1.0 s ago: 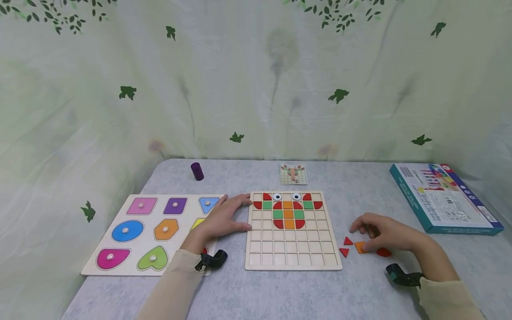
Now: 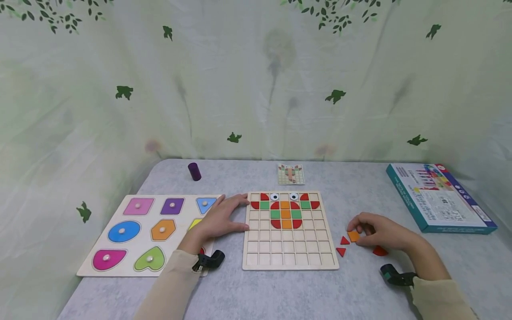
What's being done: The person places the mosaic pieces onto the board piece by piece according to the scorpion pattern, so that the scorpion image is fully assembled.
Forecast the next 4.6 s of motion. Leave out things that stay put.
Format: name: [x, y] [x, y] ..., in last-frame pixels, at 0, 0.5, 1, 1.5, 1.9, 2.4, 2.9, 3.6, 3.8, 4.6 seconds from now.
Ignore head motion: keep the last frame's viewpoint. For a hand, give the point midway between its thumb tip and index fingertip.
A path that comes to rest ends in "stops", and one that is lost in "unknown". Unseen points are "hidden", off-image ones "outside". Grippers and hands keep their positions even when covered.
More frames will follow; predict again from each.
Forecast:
orange square tile: [354, 236] [352, 234] [344, 227] [326, 220] [311, 225] [297, 232] [290, 234] stops
right hand: [343, 236] [341, 234] [333, 228] [316, 222] [300, 227] [287, 234] [282, 236] [280, 234] [282, 232] [300, 229]

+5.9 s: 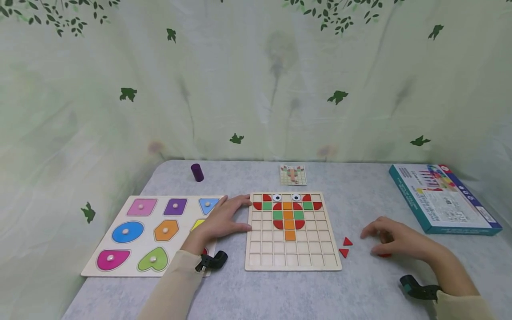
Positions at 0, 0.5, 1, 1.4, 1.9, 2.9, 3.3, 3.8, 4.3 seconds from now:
red quarter-circle tile: [385, 254] [381, 251] [379, 245] [378, 242] [366, 232] [332, 222] [311, 231] [297, 240] [293, 242]
right hand: [356, 242] [364, 248] [366, 246] [363, 244] [355, 232] [320, 222] [299, 230] [286, 239] [283, 241]

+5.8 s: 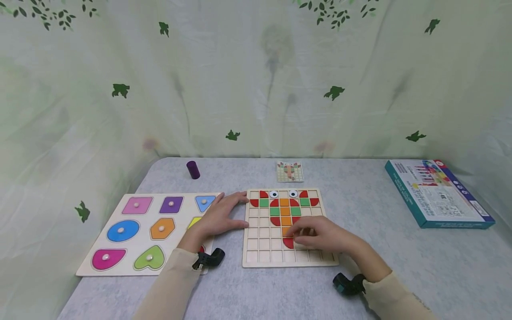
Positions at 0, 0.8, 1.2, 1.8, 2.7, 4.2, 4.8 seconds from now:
small red triangle tile: [344, 237] [344, 237] [344, 237] [342, 237] [317, 237] [299, 245] [300, 245]
right hand: [284, 239] [324, 234] [333, 237] [334, 236] [308, 236] [292, 245] [300, 235]

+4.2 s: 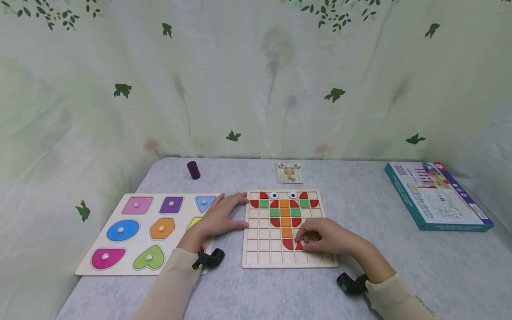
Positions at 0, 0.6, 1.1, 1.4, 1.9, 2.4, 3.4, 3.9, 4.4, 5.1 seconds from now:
small red triangle tile: [340, 250] [340, 250] [340, 250] [340, 250] [341, 249] [341, 249] [334, 240] [318, 238] [304, 251] [300, 256]
right hand: [292, 246] [300, 236] [324, 239] [332, 244] [331, 247] [331, 248] [325, 239] [309, 239] [295, 251] [292, 257]

